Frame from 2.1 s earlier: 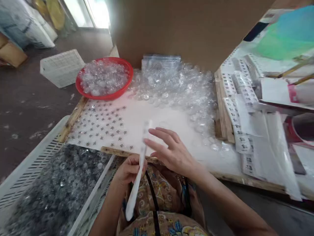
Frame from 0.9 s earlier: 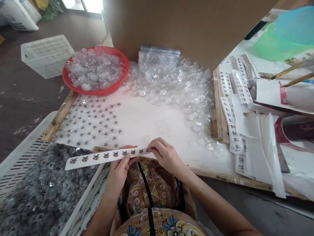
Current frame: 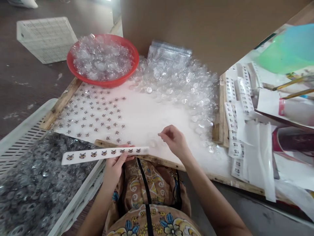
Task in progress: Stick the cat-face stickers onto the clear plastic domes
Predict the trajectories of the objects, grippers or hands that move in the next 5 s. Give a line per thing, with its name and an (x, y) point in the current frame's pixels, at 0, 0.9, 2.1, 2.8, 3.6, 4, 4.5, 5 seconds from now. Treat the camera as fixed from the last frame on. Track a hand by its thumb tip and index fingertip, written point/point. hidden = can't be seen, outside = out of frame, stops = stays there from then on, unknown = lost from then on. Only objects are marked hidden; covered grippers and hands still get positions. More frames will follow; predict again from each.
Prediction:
white cat-face sticker strip: (105, 154) (108, 152) (108, 150) (112, 150) (113, 148) (113, 148) (108, 150) (117, 150)
left hand: (127, 151)/(129, 145) (127, 150)/(129, 145) (128, 149)/(128, 142) (127, 149)/(131, 143) (128, 148)/(133, 143) (126, 148)/(130, 141) (125, 150)/(127, 143) (134, 150)/(134, 139)
right hand: (160, 134)/(162, 136) (147, 130)/(143, 126) (152, 138)/(149, 137) (151, 140)/(151, 142) (154, 137)/(150, 133) (149, 145)/(145, 129) (176, 149)/(174, 140) (159, 143)/(156, 138)

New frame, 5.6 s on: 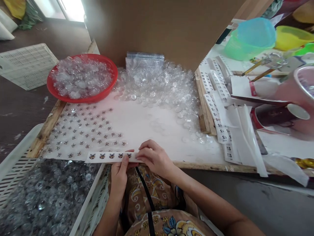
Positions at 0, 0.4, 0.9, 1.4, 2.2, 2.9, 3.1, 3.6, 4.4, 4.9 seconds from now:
white cat-face sticker strip: (124, 157) (127, 158) (127, 159) (124, 157) (127, 157) (127, 155) (131, 157) (133, 157) (134, 155) (136, 156)
left hand: (127, 155)/(132, 151) (127, 158)/(133, 154) (127, 157)/(133, 154) (122, 156)/(127, 146) (122, 155)/(130, 150) (124, 157)/(126, 149) (122, 158)/(127, 150) (126, 155)/(132, 156) (125, 154)/(130, 151) (125, 155)/(131, 150)
right hand: (141, 153)/(139, 155) (155, 139)/(155, 140) (151, 139)/(147, 136) (129, 155)/(126, 157) (160, 128)/(159, 129) (130, 155)/(125, 148) (134, 158)/(126, 156) (135, 153)/(134, 158) (167, 132)/(166, 132) (156, 137)/(152, 135)

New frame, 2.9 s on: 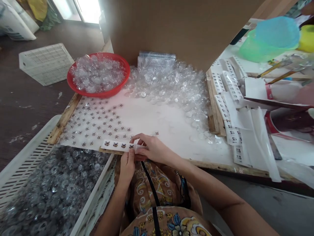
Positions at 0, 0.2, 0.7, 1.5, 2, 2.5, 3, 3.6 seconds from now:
white cat-face sticker strip: (136, 147) (139, 149) (141, 149) stops
left hand: (133, 148)/(134, 143) (131, 149)/(135, 143) (135, 147)/(140, 149) (134, 146)/(138, 144) (134, 147)/(139, 144) (132, 148)/(141, 154) (143, 150)/(142, 151) (142, 149)/(141, 150)
right hand: (139, 148)/(134, 140) (143, 150)/(136, 148) (144, 145)/(142, 150) (175, 130)/(174, 130) (163, 134)/(160, 131) (135, 145)/(131, 145) (135, 146)/(132, 151) (174, 122)/(175, 123)

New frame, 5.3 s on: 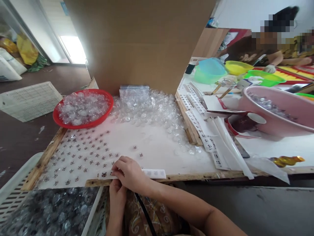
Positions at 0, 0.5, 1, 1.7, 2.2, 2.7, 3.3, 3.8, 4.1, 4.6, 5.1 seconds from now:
white cat-face sticker strip: (132, 174) (130, 173) (131, 173) (131, 173) (132, 175) (132, 174) (133, 174) (132, 174) (132, 175) (119, 203) (152, 143)
left hand: (128, 179)/(127, 177) (131, 175)/(130, 175) (131, 174)/(132, 177) (132, 174)/(132, 179) (129, 180)/(128, 178) (132, 175)/(133, 177) (131, 174)/(131, 176) (132, 175)/(132, 177) (131, 175)/(132, 176) (130, 188)/(132, 187) unknown
right hand: (113, 172)/(113, 172) (127, 152)/(129, 153) (154, 135)/(154, 137) (150, 149)/(149, 148) (105, 174)/(105, 173) (136, 140)/(139, 140) (149, 141)/(148, 141) (137, 145)/(136, 143) (132, 156)/(131, 153) (138, 184)/(134, 181) (165, 146)/(166, 148)

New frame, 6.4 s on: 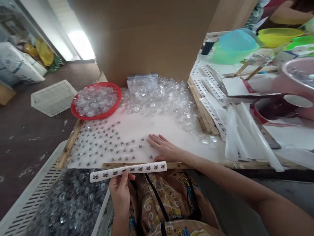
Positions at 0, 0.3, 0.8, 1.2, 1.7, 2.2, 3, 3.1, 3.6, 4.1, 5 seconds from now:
white cat-face sticker strip: (129, 170) (116, 179) (87, 203) (108, 197) (103, 208) (99, 203) (105, 194) (106, 193) (109, 187) (122, 187) (130, 163)
batch of clear domes with cat stickers: (101, 144) (97, 144) (90, 147) (95, 141) (83, 152) (84, 145) hidden hidden hidden hidden hidden
left hand: (127, 172)/(126, 170) (110, 182)/(110, 179) (79, 206)/(81, 201) (96, 201)/(102, 197) (91, 212)/(97, 207) (89, 205)/(94, 203) unknown
right hand: (153, 161)/(146, 140) (120, 164)/(113, 143) (74, 179)/(69, 169) (103, 139)/(102, 130) (72, 172)/(70, 164) (83, 136)/(84, 127) (60, 205)/(53, 208) (66, 193)/(60, 191) (176, 125)/(183, 113) (152, 125)/(150, 115) (134, 130)/(131, 129)

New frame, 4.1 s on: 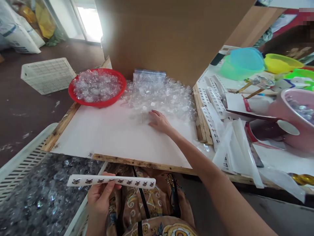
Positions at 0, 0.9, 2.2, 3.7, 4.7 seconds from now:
white cat-face sticker strip: (112, 181) (124, 158) (123, 157) (121, 163) (122, 163)
left hand: (113, 181)/(111, 177) (119, 155)/(121, 157) (120, 155)/(121, 157) (116, 162)/(120, 162) (118, 161)/(121, 161)
right hand: (150, 123)/(150, 113) (132, 125)/(129, 123) (122, 137)/(120, 136) (118, 141)/(115, 144) (132, 132)/(125, 132)

